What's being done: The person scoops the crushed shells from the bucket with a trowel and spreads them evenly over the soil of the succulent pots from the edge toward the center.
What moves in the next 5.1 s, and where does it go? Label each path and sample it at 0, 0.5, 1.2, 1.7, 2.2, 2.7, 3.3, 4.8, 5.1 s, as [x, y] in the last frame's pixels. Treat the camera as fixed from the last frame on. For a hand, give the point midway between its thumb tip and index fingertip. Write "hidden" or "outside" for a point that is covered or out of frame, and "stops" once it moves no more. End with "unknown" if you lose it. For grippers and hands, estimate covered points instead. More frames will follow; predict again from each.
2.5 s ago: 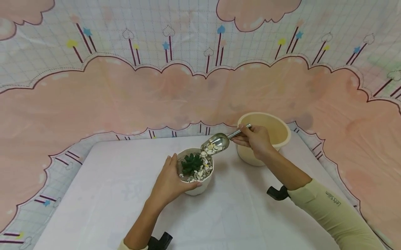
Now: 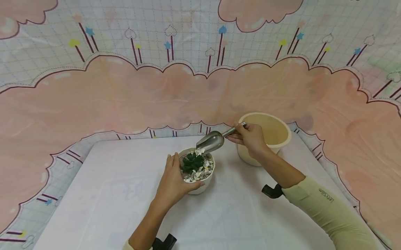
metal scoop trowel: [216, 139] [219, 139] [223, 138] [223, 137] [217, 137] [239, 125] [277, 119] [262, 132] [265, 133]
right hand: [229, 125] [232, 125] [237, 125] [237, 122] [225, 121] [254, 110] [287, 105] [255, 118] [259, 119]

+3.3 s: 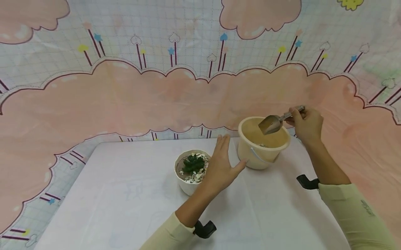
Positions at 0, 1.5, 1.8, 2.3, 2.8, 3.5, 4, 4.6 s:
metal scoop trowel: [276, 122] [261, 135] [264, 136] [267, 138] [268, 141] [270, 142] [265, 142] [258, 141]
left hand: [233, 146] [247, 139] stops
right hand: [285, 110] [255, 122] [259, 123] [261, 125] [262, 129] [266, 130] [262, 132] [256, 132]

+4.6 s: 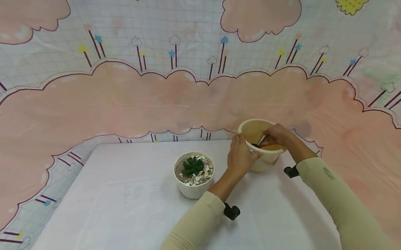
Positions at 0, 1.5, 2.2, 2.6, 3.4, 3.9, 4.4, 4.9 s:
metal scoop trowel: [258, 144] [261, 136] [263, 131] [267, 128] [271, 125] [262, 125] [237, 132] [224, 140]
left hand: [247, 142] [247, 142] [247, 141] [248, 141] [246, 141] [239, 135] [217, 141] [194, 154]
right hand: [256, 135] [268, 127] [275, 123] [279, 123] [282, 123] [273, 121] [249, 126] [236, 131]

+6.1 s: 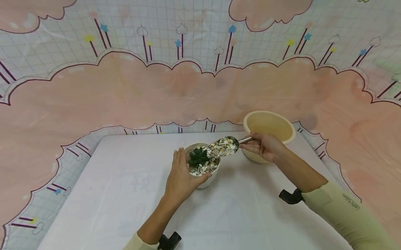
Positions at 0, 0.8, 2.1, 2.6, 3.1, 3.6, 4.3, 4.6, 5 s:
right hand: [243, 135] [247, 142] [247, 137] [245, 137] [245, 137] [244, 137] [245, 133] [244, 131] [243, 130]

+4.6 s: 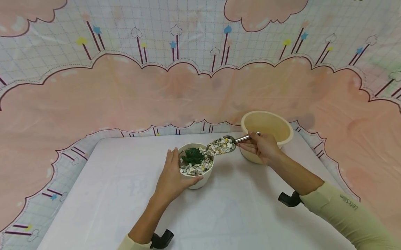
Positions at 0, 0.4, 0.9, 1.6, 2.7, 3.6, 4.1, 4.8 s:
right hand: [242, 133] [240, 131] [238, 132] [238, 131] [236, 129] [234, 125] stops

